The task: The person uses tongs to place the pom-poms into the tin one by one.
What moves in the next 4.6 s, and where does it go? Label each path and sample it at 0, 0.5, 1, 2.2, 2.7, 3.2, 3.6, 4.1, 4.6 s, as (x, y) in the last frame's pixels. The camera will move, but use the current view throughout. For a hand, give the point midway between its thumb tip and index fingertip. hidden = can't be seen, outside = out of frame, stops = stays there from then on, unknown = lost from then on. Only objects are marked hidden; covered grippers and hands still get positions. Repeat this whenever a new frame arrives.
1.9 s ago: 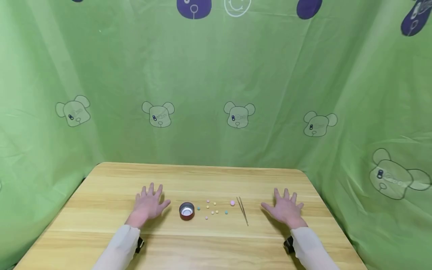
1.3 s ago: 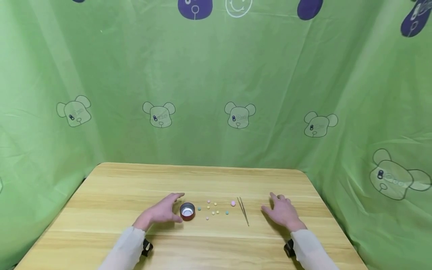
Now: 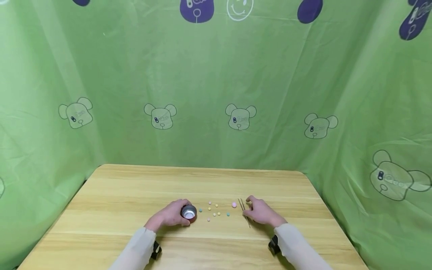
metal tweezers: (244, 212) (245, 212) (246, 211) (251, 202) (248, 204) (246, 205) stops

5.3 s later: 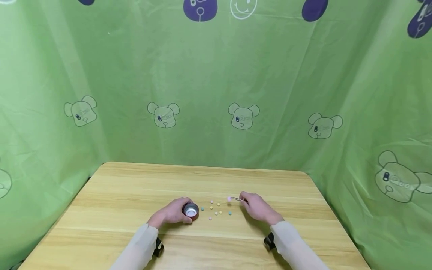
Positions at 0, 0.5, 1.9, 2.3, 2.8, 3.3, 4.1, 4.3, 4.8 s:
metal tweezers: (240, 200) (236, 198) (211, 202) (207, 205) (205, 207) stops
large pink pom-pom: (229, 200) (226, 198) (200, 202) (196, 206) (195, 209) stops
right hand: (250, 201) (247, 199) (222, 203) (218, 205) (217, 207) stops

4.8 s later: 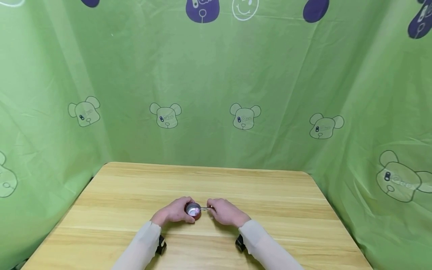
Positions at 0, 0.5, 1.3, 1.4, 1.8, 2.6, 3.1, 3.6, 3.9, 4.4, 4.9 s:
metal tweezers: (207, 208) (209, 208) (210, 208) (209, 208) (210, 208) (221, 205) (235, 203) (244, 202) (246, 205) (242, 209) (242, 211)
right hand: (218, 209) (220, 208) (220, 208) (220, 208) (221, 208) (230, 206) (245, 203) (254, 203) (255, 205) (252, 210) (252, 212)

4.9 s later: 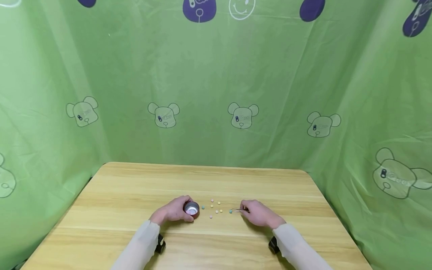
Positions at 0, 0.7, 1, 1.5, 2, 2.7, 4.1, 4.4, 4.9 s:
metal tweezers: (240, 210) (240, 210) (239, 208) (236, 205) (233, 202) (222, 200) (207, 203) (206, 205) (205, 207)
small blue pom-pom: (231, 211) (230, 210) (230, 209) (227, 206) (223, 203) (212, 200) (197, 204) (196, 206) (195, 208)
right hand: (250, 210) (250, 210) (249, 208) (246, 205) (242, 203) (233, 200) (218, 203) (217, 204) (216, 206)

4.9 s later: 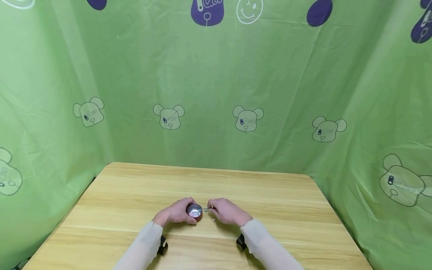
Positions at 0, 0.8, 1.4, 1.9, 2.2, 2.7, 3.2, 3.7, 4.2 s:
metal tweezers: (209, 209) (209, 210) (211, 209) (212, 209) (213, 208) (224, 206) (232, 206) (234, 209) (233, 211)
right hand: (220, 209) (220, 210) (222, 209) (224, 209) (225, 209) (234, 207) (242, 207) (244, 209) (243, 211)

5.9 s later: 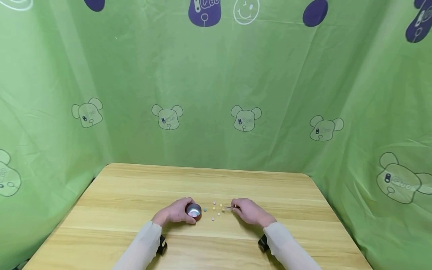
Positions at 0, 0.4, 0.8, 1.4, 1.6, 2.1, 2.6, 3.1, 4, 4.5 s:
metal tweezers: (232, 208) (229, 206) (225, 204) (217, 203) (214, 204) (208, 205) (205, 206) (205, 208) (205, 209) (209, 207)
small yellow pom-pom: (222, 208) (220, 206) (216, 204) (207, 203) (204, 204) (199, 206) (197, 209) (196, 210) (196, 212) hidden
right hand: (242, 208) (239, 206) (236, 205) (228, 203) (225, 204) (220, 204) (217, 207) (217, 207) (216, 208) (221, 207)

